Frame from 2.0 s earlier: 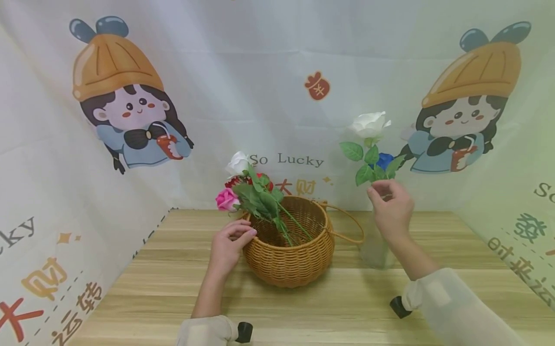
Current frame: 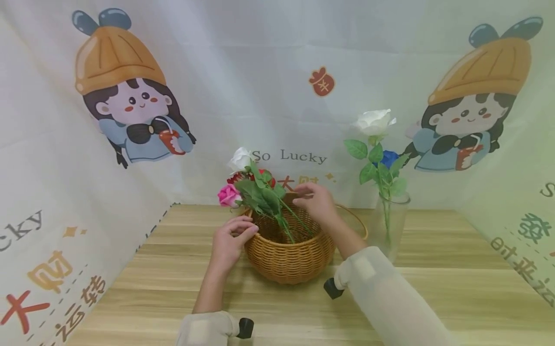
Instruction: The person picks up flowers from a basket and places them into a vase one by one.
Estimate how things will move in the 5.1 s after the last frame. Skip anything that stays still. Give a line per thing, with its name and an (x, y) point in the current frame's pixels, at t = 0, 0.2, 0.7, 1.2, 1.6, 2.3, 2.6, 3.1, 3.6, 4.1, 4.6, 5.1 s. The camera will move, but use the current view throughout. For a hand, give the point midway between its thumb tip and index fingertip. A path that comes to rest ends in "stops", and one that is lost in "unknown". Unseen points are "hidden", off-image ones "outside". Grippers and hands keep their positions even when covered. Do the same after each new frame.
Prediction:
white rose with leafy stem: (260, 181) (260, 181) (260, 181) (261, 181) (264, 181) (266, 180) (267, 178) (273, 167) (283, 156) (300, 143) (327, 134) (367, 109)
right hand: (286, 194) (285, 196) (283, 205) (281, 212) (279, 213) (283, 209) (283, 208) (284, 203) (287, 195) (299, 186) (316, 180) (345, 162)

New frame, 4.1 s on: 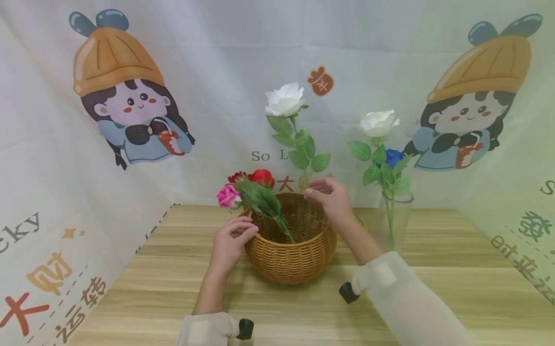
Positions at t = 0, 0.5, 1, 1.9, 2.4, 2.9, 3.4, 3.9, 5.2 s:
white rose with leafy stem: (299, 143) (326, 134) (367, 109) (433, 87) (429, 115) (421, 138) (425, 139) (426, 142) (430, 152)
right hand: (299, 186) (316, 180) (344, 161) (396, 143) (398, 160) (394, 176) (395, 177) (394, 179) (379, 186)

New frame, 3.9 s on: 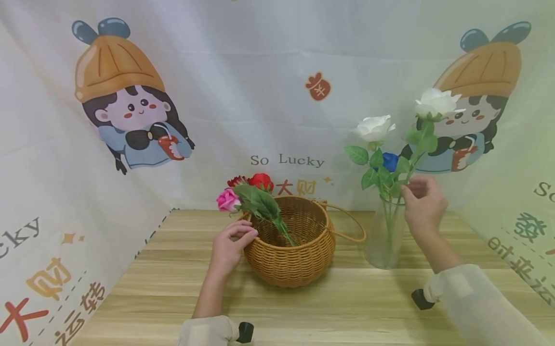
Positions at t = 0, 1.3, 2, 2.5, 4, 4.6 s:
right hand: (391, 182) (376, 189) (350, 195) (326, 201) (280, 208) (278, 222)

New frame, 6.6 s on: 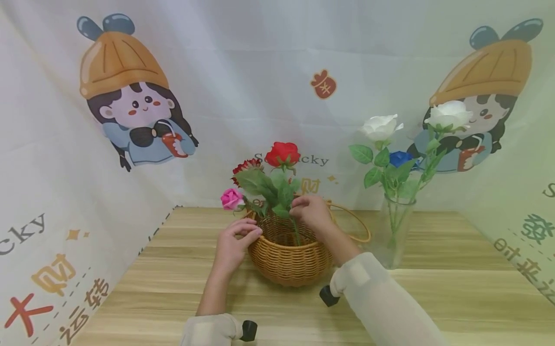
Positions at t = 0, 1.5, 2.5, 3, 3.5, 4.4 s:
bright red rose: (285, 185) (306, 172) (379, 124) (423, 107) (450, 108) (426, 143)
right hand: (283, 207) (295, 192) (349, 157) (383, 145) (406, 142) (394, 169)

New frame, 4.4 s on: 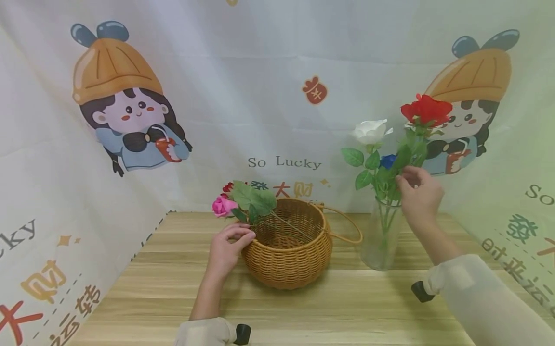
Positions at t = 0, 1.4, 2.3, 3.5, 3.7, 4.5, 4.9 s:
bright red rose: (414, 146) (396, 174) stops
dark red daisy-like flower: (253, 200) (253, 200) (253, 200) (253, 200) (253, 200) (256, 197) (268, 184)
right hand: (385, 172) (372, 187) (334, 197) (282, 203) (277, 204) (275, 220) (277, 212)

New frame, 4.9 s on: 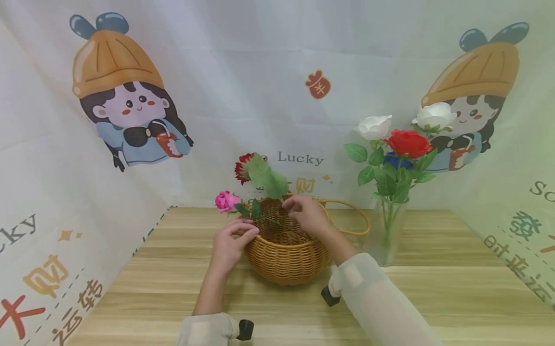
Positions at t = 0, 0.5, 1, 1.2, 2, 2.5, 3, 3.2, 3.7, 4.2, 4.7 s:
dark red daisy-like flower: (270, 181) (291, 163) (301, 157) (303, 155) (297, 156) (313, 150) (335, 139) (346, 132) (383, 115) (404, 110) (420, 105)
right hand: (279, 208) (288, 196) (292, 193) (293, 193) (294, 193) (299, 190) (314, 179) (322, 175) (351, 162) (373, 159) (385, 155)

